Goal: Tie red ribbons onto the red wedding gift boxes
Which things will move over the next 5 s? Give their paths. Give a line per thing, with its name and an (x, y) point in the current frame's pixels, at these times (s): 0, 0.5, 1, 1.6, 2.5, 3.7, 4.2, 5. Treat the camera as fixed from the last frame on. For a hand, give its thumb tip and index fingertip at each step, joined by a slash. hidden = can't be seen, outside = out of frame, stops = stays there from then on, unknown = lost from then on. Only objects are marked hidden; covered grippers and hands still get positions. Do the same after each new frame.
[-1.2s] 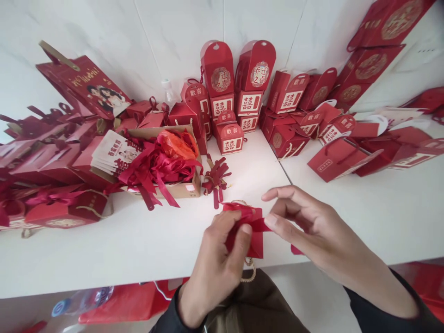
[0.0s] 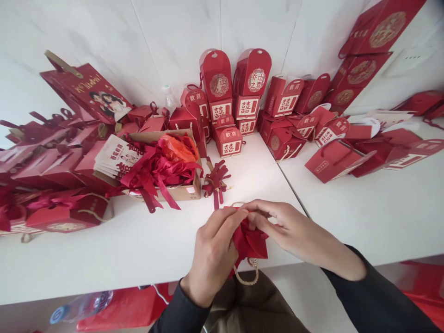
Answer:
left hand: (228, 226)/(248, 214) (236, 221)/(237, 226) (233, 222)/(234, 226) (234, 229)/(233, 231) (218, 222)/(219, 238) (235, 214)/(239, 224) (246, 223)/(252, 217) (245, 217)/(245, 216)
right hand: (245, 214)/(235, 215) (250, 206)/(253, 216) (256, 218)/(262, 225) (268, 196)/(284, 218) (277, 218)/(280, 226) (265, 220)/(258, 223) (252, 221)/(244, 223) (255, 222)/(249, 226)

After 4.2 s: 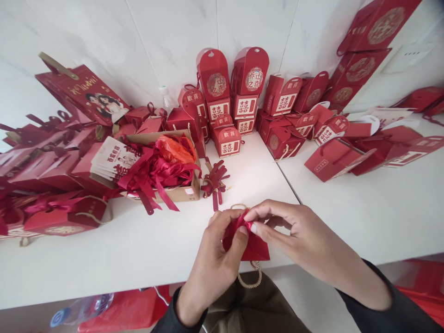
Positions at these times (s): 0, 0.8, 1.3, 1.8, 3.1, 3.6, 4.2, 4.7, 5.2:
red gift box with gold rope handles: (247, 237) (249, 241) (252, 244) (253, 245) (254, 249) (254, 250) (255, 250) (252, 250) (245, 252)
red satin ribbon: (245, 224) (244, 224) (247, 224) (249, 226) (246, 228) (244, 229) (243, 238) stops
left hand: (245, 224)/(251, 218) (244, 218)/(244, 217) (251, 222)/(258, 225) (248, 217)/(250, 215) (248, 224)/(252, 229) (252, 225)/(256, 226) (252, 233)/(250, 233) (239, 235)/(251, 231) (233, 236)/(229, 236)
right hand: (251, 222)/(243, 225) (253, 223)/(248, 227) (252, 218)/(245, 218) (253, 219)/(249, 214) (258, 235)/(253, 227) (258, 227)/(253, 226) (263, 235)/(257, 225) (254, 230)/(242, 221) (255, 229)/(252, 235)

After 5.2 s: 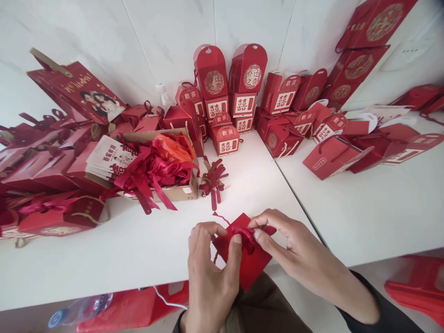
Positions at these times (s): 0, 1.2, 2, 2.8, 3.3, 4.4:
red gift box with gold rope handles: (243, 251) (247, 252) (233, 236) (236, 243) (243, 251) (245, 244)
red satin ribbon: (243, 236) (243, 240) (230, 230) (227, 238) (238, 240) (241, 237)
left hand: (232, 235)/(227, 235) (224, 244)/(227, 248) (208, 240)/(211, 238) (213, 252)/(211, 242) (213, 250)/(216, 237) (231, 246)/(225, 231)
right hand: (253, 228)/(250, 234) (259, 226)/(259, 231) (259, 217)/(255, 216) (245, 216)/(247, 219) (251, 228)/(259, 227) (256, 215)/(259, 222)

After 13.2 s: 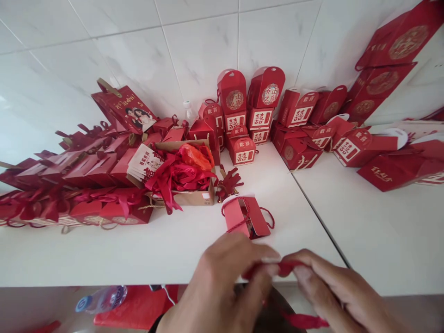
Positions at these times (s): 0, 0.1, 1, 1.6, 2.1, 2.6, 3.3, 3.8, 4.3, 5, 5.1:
red gift box with red cord handles: (246, 218) (246, 218) (246, 218) (258, 236) (258, 232) (258, 232) (257, 235) (257, 238) (258, 242) stops
red satin ribbon: (281, 268) (277, 241) (260, 232) (265, 246) (301, 267) (296, 274) (288, 232) (275, 237) (283, 242) (290, 244) (289, 245)
left hand: (263, 254)/(275, 248) (244, 231)/(251, 218) (220, 213)/(213, 198) (244, 246)/(243, 216) (278, 271)/(282, 283) (276, 269)/(284, 262) (253, 240)/(265, 234) (258, 243)/(260, 236) (259, 246)/(260, 234) (256, 247)/(260, 232) (253, 245)/(259, 233)

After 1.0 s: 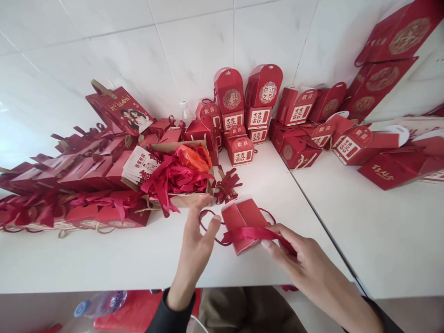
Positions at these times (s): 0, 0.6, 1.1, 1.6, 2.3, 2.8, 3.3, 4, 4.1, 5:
red gift box with red cord handles: (245, 225) (255, 240) (256, 236) (256, 236) (255, 239) (255, 242) (256, 246) stops
red satin ribbon: (258, 235) (264, 250) (300, 272) (295, 281) (287, 235) (274, 240) (281, 246) (289, 248) (288, 249) (300, 249)
left hand: (218, 216)/(211, 200) (242, 250)/(241, 219) (277, 277)/(281, 290) (274, 275)/(283, 268) (251, 244)/(263, 237) (257, 246)/(259, 240) (258, 250)/(259, 237) (254, 251)/(258, 236) (251, 249)/(257, 236) (255, 251)/(259, 235)
right hand: (262, 239)/(259, 239) (260, 235)/(261, 217) (296, 256)/(293, 256) (293, 284)/(284, 285) (278, 230)/(266, 247) (283, 239)/(276, 252) (278, 240)/(281, 253) (279, 243)/(279, 248) (280, 243)/(279, 247) (297, 245)/(289, 240)

